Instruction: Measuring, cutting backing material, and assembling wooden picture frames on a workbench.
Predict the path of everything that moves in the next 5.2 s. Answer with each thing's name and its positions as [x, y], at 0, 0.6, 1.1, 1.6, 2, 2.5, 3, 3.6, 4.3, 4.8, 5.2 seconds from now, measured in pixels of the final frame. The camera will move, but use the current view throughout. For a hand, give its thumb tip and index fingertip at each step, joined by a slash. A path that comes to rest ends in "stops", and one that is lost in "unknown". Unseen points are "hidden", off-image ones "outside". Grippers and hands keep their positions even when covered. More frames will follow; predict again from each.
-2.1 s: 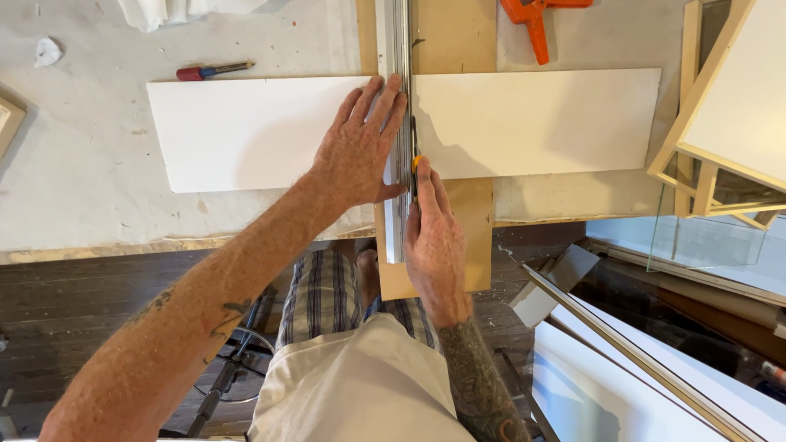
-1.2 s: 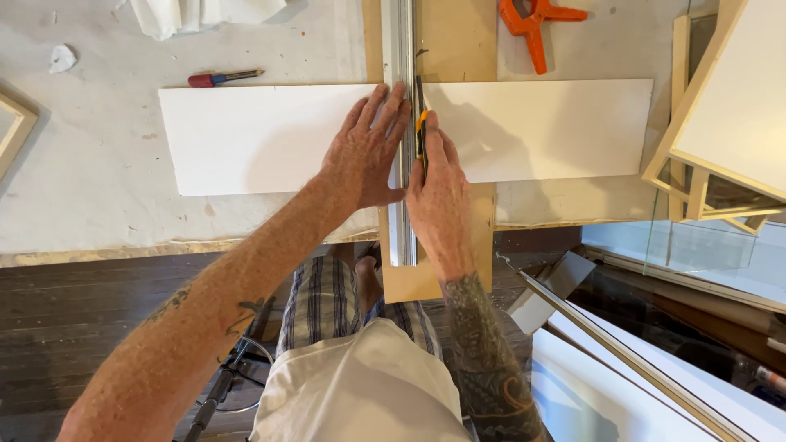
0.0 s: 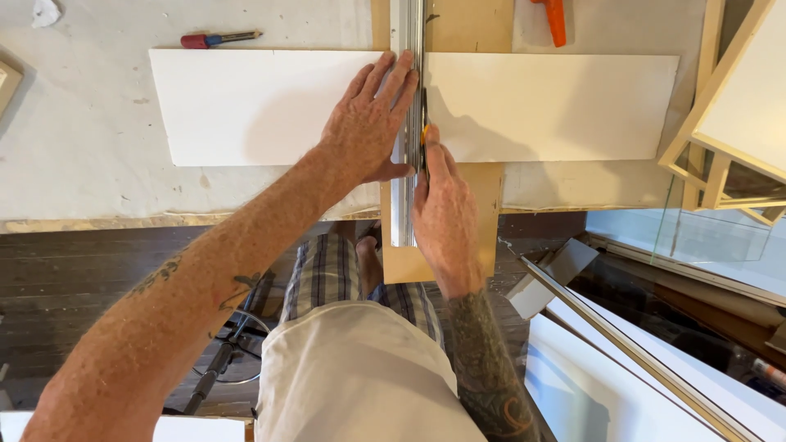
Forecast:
yellow and black utility knife: [425, 136] [452, 238] [527, 202] [523, 228] [523, 261] [407, 211] [518, 261] [540, 313] [515, 265] [470, 217] [447, 213]
aluminium straightedge: [407, 101] [407, 101] [407, 101] [407, 101] [407, 101] [407, 99] [476, 143] [547, 168] [505, 107] [459, 84] [443, 71]
white backing board: [278, 108] [278, 108] [278, 108] [278, 108] [278, 108] [278, 108] [278, 108] [302, 145] [407, 86] [402, 86] [394, 88]
white backing board: [549, 107] [549, 107] [549, 107] [539, 120] outside outside stops
left hand: [411, 176]/[415, 73] [413, 177]/[414, 72] [459, 125]/[468, 53] [447, 78]/[436, 95] outside [245, 152]/[230, 127] [181, 133]/[121, 114] [306, 153]/[307, 61] [380, 96]/[349, 58] [409, 120]/[413, 68] [416, 113]/[412, 57]
right hand: [424, 175]/[430, 125] [445, 270]/[459, 226] [494, 191]/[505, 181] [488, 215]/[497, 204] [495, 255]/[496, 248] [382, 234]/[419, 212] [479, 268]/[496, 267] [494, 324]/[514, 309] [467, 278]/[502, 267] [438, 231]/[473, 212] [423, 218]/[455, 197]

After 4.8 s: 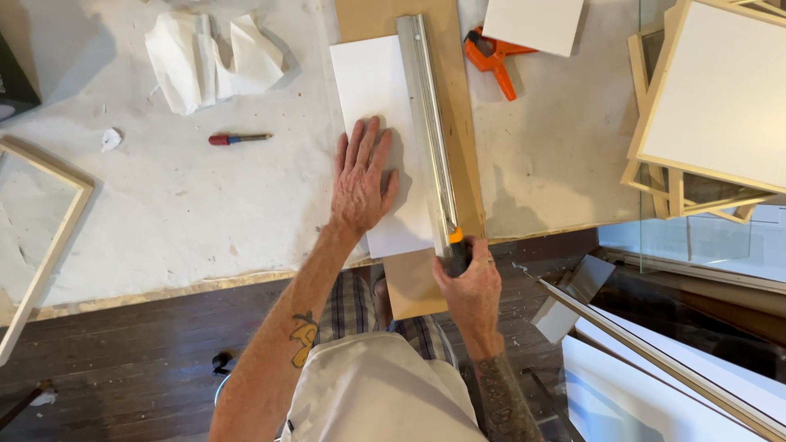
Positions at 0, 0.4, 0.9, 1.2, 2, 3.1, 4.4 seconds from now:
yellow and black utility knife: [458, 247] [437, 246] [452, 265] [454, 267] [483, 263] [474, 260] [461, 284]
aluminium straightedge: [429, 141] [415, 132] [417, 135] [420, 141] [422, 147] [432, 152] [424, 156]
left hand: [396, 173]/[392, 133] [400, 167]/[390, 125] [426, 153]/[413, 90] [428, 151]/[418, 92] [434, 183]/[416, 94] [434, 184]/[420, 96] [428, 187]/[417, 100]
right hand: [432, 262]/[460, 242] [417, 252]/[442, 231] [432, 271]/[449, 238] [436, 268]/[449, 251] [450, 272]/[464, 255] [443, 267]/[455, 256] [454, 289]/[459, 264]

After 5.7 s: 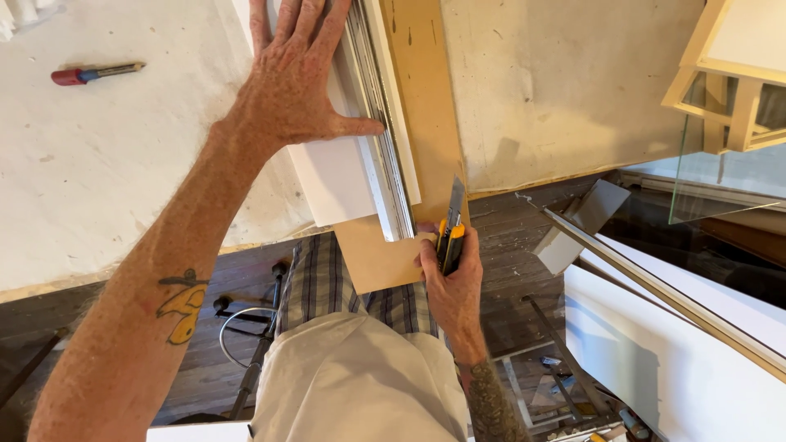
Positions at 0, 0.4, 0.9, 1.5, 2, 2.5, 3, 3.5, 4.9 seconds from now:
yellow and black utility knife: [451, 236] [446, 241] [432, 262] [429, 157] outside outside outside outside outside
aluminium straightedge: [373, 85] [373, 86] [373, 83] [359, 56] [355, 48] [354, 35] [353, 32] [352, 37] [358, 35]
left hand: [385, 129]/outside [386, 129]/outside [386, 129]/outside [390, 134]/outside [386, 132]/outside [390, 128]/outside [392, 128]/outside [393, 121]/outside [400, 115]/outside
right hand: [426, 243]/[437, 233] [421, 251]/[428, 236] [424, 271]/[433, 235] [427, 170]/[429, 125] outside outside outside outside outside

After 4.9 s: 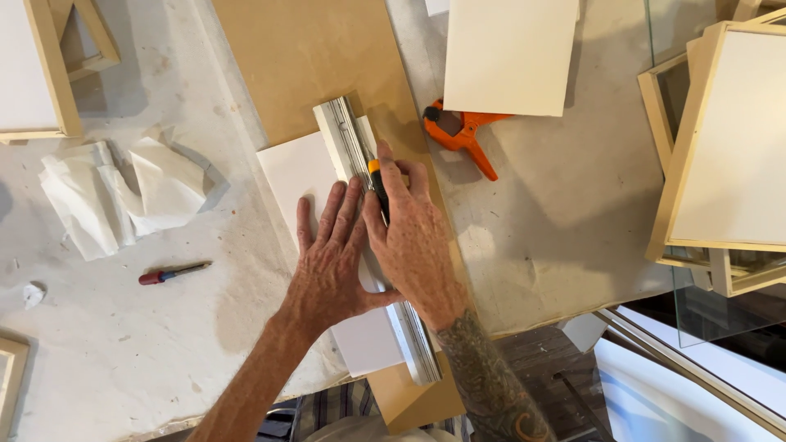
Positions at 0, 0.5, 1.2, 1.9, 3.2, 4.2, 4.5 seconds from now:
yellow and black utility knife: [377, 178] [375, 176] [453, 360] [452, 408] [461, 377] [454, 402] [454, 408]
left hand: [416, 293]/[372, 195] [418, 295]/[372, 195] [406, 305]/[367, 190] stops
right hand: [370, 194]/[380, 144] [366, 192]/[379, 150] [444, 370]/[451, 327] [446, 419]/[451, 379] [435, 387]/[457, 361] [444, 410]/[449, 374] [446, 417]/[451, 378]

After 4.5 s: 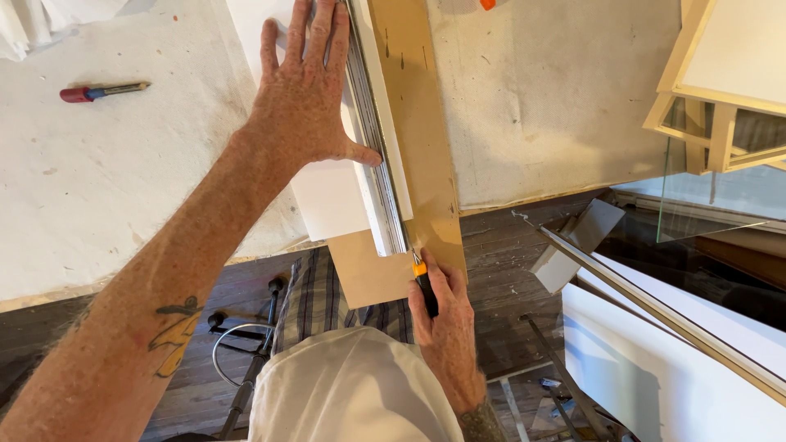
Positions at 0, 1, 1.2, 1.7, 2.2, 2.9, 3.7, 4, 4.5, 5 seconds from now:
yellow and black utility knife: [422, 279] outside outside [474, 173] [408, 79] outside outside [348, 4] [366, 83] [393, 193]
aluminium straightedge: [366, 103] [363, 84] stops
left hand: [381, 164]/[342, 8] [386, 158]/[349, 11] [384, 162]/[349, 12] [386, 162]/[351, 19] [388, 181]/[354, 27] [391, 179]/[359, 30] [390, 172]/[369, 28] [386, 175]/[365, 20] [375, 161]/[359, 17] [384, 178]/[355, 20]
right hand: [413, 286]/[423, 250] outside outside [455, 183]/[485, 132] [404, 116]/[415, 37] [343, 7]/outside [342, 20]/outside [356, 50]/outside [370, 132]/[374, 66] [398, 231]/[401, 174]

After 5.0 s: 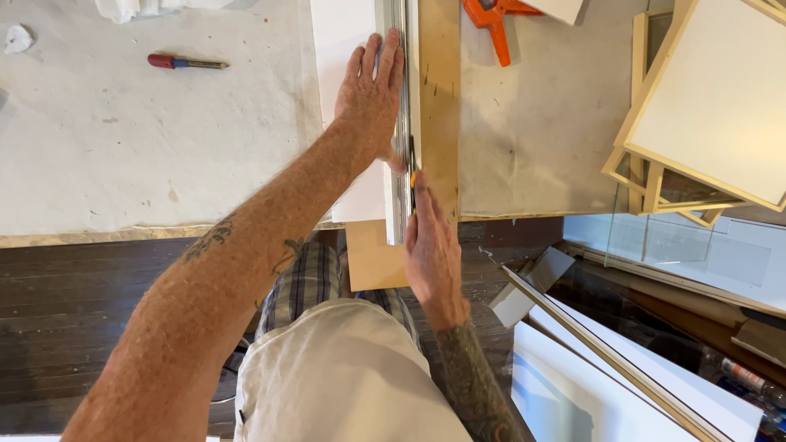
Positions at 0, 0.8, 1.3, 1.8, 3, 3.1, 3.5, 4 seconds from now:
yellow and black utility knife: [414, 184] [435, 151] outside [403, 48] [459, 172] [452, 150] [447, 148] [395, 161]
aluminium straightedge: [398, 98] [398, 98] [398, 98] [398, 98] [398, 98] [398, 98] [398, 98] [388, 113]
white backing board: [367, 95] [367, 95] [367, 95] [367, 95] [367, 95] [367, 95] [367, 95] [353, 115]
thin white board strip: hidden hidden hidden hidden hidden hidden [428, 81] [445, 113]
left hand: [400, 178]/[403, 51] [401, 178]/[404, 51] [400, 175]/[409, 53] [398, 175]/[408, 56] [405, 180]/[405, 54] [399, 179]/[406, 60] [405, 153]/[397, 54] [355, 142]/[313, 111]
right hand: [412, 216]/[423, 169] [430, 176]/[441, 128] [408, 40]/outside [405, 82]/[414, 29] [434, 185]/[456, 166] [418, 165]/[453, 143] [425, 167]/[451, 151] [372, 180]/[411, 163]

